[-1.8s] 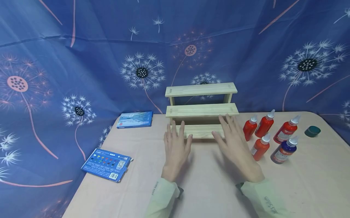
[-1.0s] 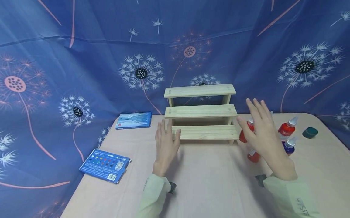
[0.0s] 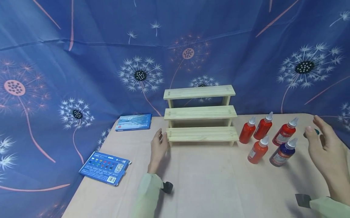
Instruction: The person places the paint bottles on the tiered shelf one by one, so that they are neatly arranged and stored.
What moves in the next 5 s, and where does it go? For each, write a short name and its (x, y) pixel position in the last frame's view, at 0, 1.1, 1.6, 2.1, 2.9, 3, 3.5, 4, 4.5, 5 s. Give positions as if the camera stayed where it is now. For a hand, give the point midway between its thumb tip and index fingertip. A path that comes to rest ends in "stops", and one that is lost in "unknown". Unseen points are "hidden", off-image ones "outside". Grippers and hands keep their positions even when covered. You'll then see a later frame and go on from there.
blue paint bottle: (283, 154) (283, 154) (290, 149) (289, 150) (285, 158) (284, 158) (271, 159) (253, 156) (240, 144) (231, 131)
right hand: (321, 122) (308, 142) (293, 145) (288, 147) (284, 155) (283, 156) (268, 156) (252, 153) (241, 140) (234, 127)

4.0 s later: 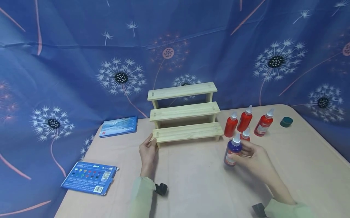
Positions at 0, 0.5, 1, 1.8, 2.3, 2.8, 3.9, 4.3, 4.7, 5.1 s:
blue paint bottle: (232, 151) (221, 141) (213, 129) (205, 109) (204, 100) (202, 98) stops
right hand: (235, 147) (224, 136) (217, 123) (208, 104) (207, 94) (206, 92) (208, 89) (219, 86) (236, 93) (249, 106)

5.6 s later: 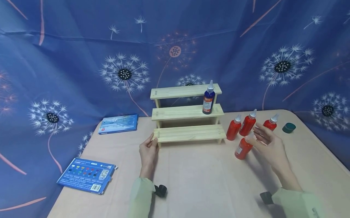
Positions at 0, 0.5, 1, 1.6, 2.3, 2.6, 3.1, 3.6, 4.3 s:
orange paint bottle: (244, 148) (244, 147) (243, 146) (237, 141) (215, 129) (207, 124) (198, 115) (191, 108) (187, 104)
right hand: (259, 129) (251, 143) (247, 145) (242, 139) (218, 126) (210, 120) (199, 112) (193, 106) (187, 101)

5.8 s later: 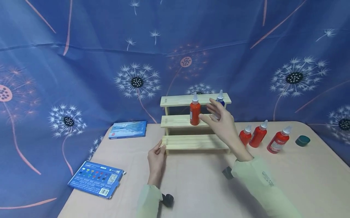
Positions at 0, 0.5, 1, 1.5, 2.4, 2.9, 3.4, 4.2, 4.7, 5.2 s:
red paint bottle: (278, 141) (278, 141) (278, 141) (278, 141) (279, 140) (280, 143) (268, 140) (232, 133) (224, 131) (220, 132)
right hand: (209, 106) (243, 108) (290, 114) (309, 127) (284, 136) (285, 138) (273, 135) (234, 131) (226, 128) (223, 129)

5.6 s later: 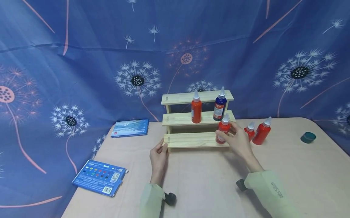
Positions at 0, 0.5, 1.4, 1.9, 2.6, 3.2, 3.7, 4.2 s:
red paint bottle: (261, 133) (261, 133) (261, 133) (261, 131) (261, 136) (264, 142) (245, 147) (224, 146)
right hand: (226, 125) (244, 113) (284, 118) (272, 126) (268, 131) (272, 136) (251, 142) (230, 141)

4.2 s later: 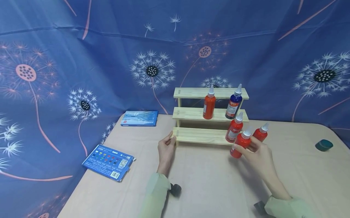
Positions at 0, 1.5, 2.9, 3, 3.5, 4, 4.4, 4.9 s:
red paint bottle: (240, 145) (214, 129) stops
right hand: (242, 140) (214, 126) (253, 114) (262, 115) (279, 124) (273, 132) (265, 132) (262, 134)

